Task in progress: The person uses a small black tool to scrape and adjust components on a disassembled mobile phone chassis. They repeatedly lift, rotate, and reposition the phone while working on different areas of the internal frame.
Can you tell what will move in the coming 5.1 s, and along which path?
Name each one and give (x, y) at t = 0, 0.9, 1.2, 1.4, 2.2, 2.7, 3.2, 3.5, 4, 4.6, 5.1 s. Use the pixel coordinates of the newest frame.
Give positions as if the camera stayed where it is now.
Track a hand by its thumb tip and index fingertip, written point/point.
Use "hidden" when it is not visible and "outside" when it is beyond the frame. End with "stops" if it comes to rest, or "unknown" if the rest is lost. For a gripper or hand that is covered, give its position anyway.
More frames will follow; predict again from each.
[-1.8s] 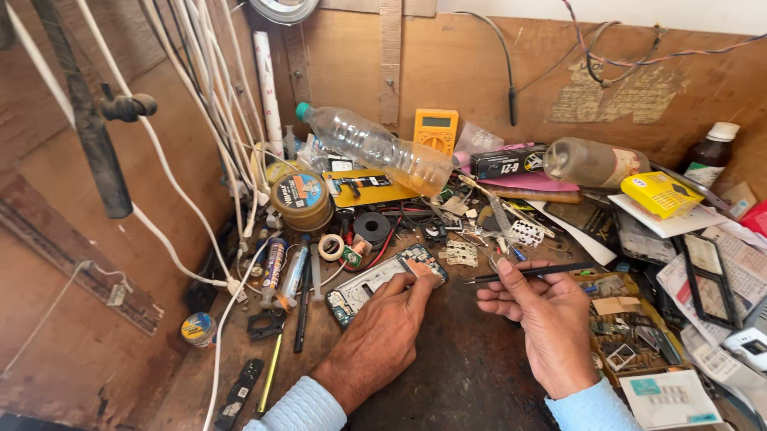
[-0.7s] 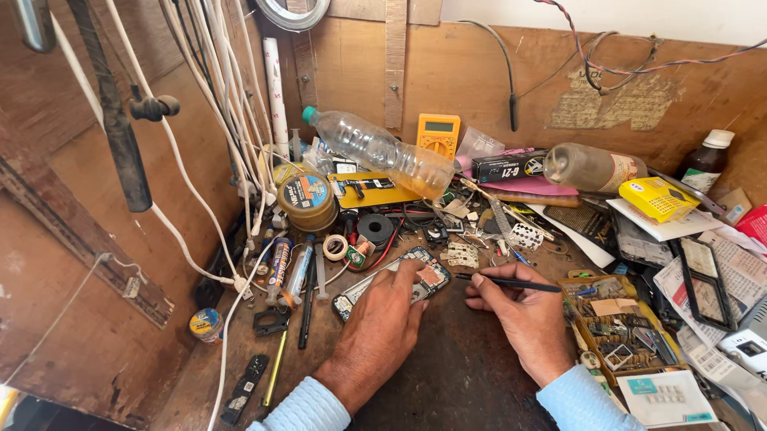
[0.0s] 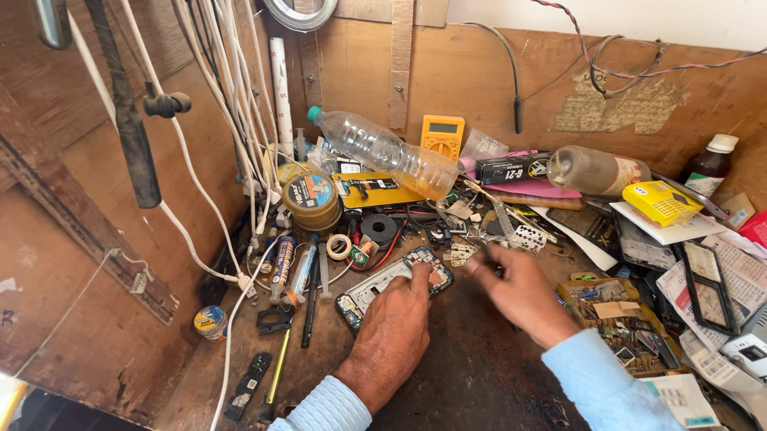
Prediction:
black tweezers: (490, 261) (458, 263) (455, 264) (453, 264) (452, 263) (448, 262) (445, 260) (467, 255) (466, 257) (460, 260) (455, 260)
left hand: (413, 308)/(423, 272) (413, 315)/(423, 273) (411, 319)/(423, 275) (422, 300)/(424, 273) (434, 294)/(428, 254) (440, 279)/(427, 244) (436, 278)/(418, 243) (435, 277)/(419, 245) (428, 272)/(426, 246) (381, 346)/(348, 255) (382, 342)/(355, 255)
right hand: (471, 264)/(475, 267) (450, 282)/(457, 275) (450, 281)/(460, 275) (449, 278)/(457, 272) (452, 278)/(458, 280) (450, 279)/(459, 281) (449, 276)/(459, 276) (456, 274)/(456, 277) (452, 276)/(454, 281) (450, 275)/(460, 279) (450, 274)/(462, 274)

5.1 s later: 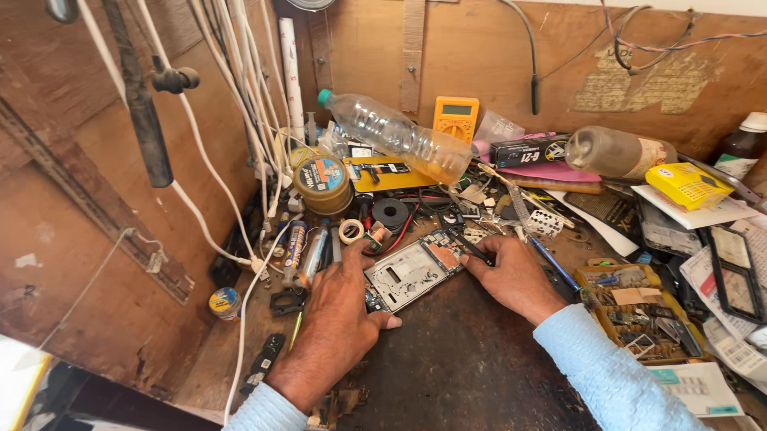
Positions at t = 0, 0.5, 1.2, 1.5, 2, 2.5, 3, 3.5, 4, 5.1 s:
black tweezers: (469, 245) (471, 248) (469, 249) (470, 248) (467, 247) (516, 223) (543, 245) (549, 257) (547, 263) (518, 235)
left hand: (395, 324)/(368, 238) (395, 326)/(368, 242) (395, 326)/(366, 240) (413, 318)/(379, 236) (470, 322)/(457, 283) (466, 316)/(453, 295) (466, 315)/(457, 294) (465, 314)/(453, 286) (462, 304)/(459, 289) (459, 298)/(455, 287)
right hand: (464, 259)/(476, 259) (467, 261)/(477, 261) (465, 261)/(476, 258) (464, 261)/(475, 257) (464, 263)/(476, 259) (499, 234)/(497, 243) (551, 228)/(527, 248) (542, 249)/(535, 257) (530, 257)/(529, 255) (496, 244)/(491, 246)

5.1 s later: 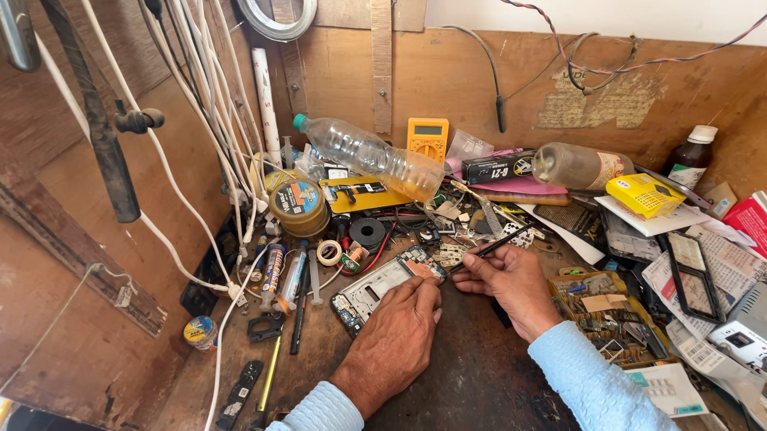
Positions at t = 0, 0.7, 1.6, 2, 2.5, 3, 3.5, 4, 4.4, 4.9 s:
black tweezers: (491, 247) (487, 246) (485, 243) (485, 242) (481, 241) (476, 238) (480, 236) (503, 258) stops
left hand: (436, 313)/(432, 301) (432, 311)/(431, 303) (433, 311)/(433, 297) (435, 311)/(434, 296) (435, 311)/(433, 297) (439, 312)/(434, 303) (429, 314)/(432, 297) (432, 313)/(435, 290) (431, 308)/(433, 298) (416, 279)/(420, 270)
right hand: (471, 257)/(467, 258) (467, 256)/(466, 259) (462, 250)/(462, 260) (462, 251)/(464, 260) (458, 249)/(461, 258) (454, 246)/(461, 256) (460, 242)/(461, 251) (473, 265)/(470, 258) (471, 259)/(467, 259) (481, 260)/(480, 265)

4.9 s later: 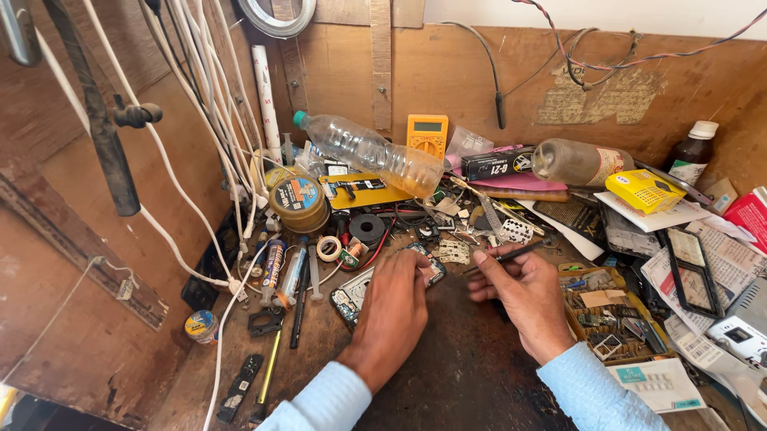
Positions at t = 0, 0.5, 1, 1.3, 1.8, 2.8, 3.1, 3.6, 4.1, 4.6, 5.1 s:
black tweezers: (506, 256) (452, 242) (448, 248) (441, 250) (437, 251) (452, 243) (451, 248) stops
left hand: (417, 277)/(421, 267) (428, 288)/(426, 278) (423, 288)/(425, 277) (412, 276)/(419, 257) (433, 272)/(417, 244) (432, 269)/(411, 248) (431, 275)/(417, 251) (416, 271)/(412, 248) (410, 305)/(430, 284) (416, 312)/(433, 285) (418, 314)/(434, 280)
right hand: (482, 258)/(481, 263) (445, 265)/(449, 262) (442, 271)/(450, 266) (442, 269)/(455, 265) (443, 269)/(452, 267) (445, 266)/(445, 268) (445, 267)/(452, 274) (443, 267)/(454, 271) stops

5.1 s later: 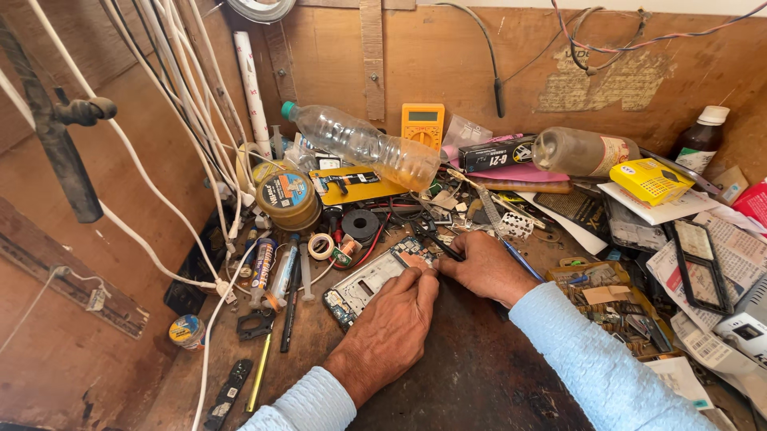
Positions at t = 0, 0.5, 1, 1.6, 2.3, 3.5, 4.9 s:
disassembled phone chassis: (379, 283) (380, 283) (381, 280) (381, 280) (385, 286) (436, 289) (451, 292)
black tweezers: (443, 245) (469, 235) (512, 240) (516, 253) (510, 283) hidden (489, 245)
left hand: (412, 314)/(428, 278) (414, 315)/(428, 285) (417, 316)/(432, 280) (419, 307)/(429, 284) (418, 295)/(387, 254) (383, 278)/(371, 257) (411, 260)/(408, 253)
right hand: (438, 263)/(453, 265) (448, 239)/(451, 250) (493, 239)/(485, 250) (480, 257)/(481, 254) (493, 282)/(481, 297) (453, 329)/(464, 258) (457, 244)/(455, 239)

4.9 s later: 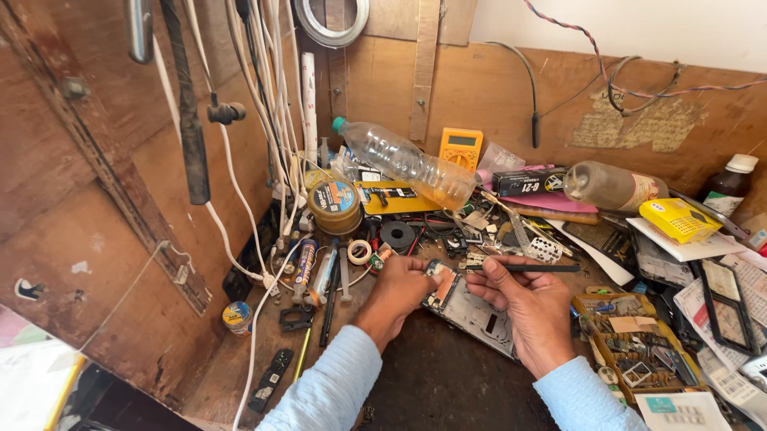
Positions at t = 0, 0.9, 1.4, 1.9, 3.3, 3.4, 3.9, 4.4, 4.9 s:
black tweezers: (525, 268) (490, 265) (487, 268) (483, 271) (478, 294) (477, 294) (473, 300) stops
left hand: (443, 276)/(438, 269) (436, 274)/(437, 262) (435, 274)/(434, 263) (437, 273)/(438, 263) (430, 269)/(438, 265) stops
right hand: (493, 264)/(490, 260) (462, 269)/(460, 259) (459, 272)/(459, 260) (457, 274)/(457, 262) (456, 287)/(454, 272) (455, 288)/(451, 271) (452, 293)/(449, 274) stops

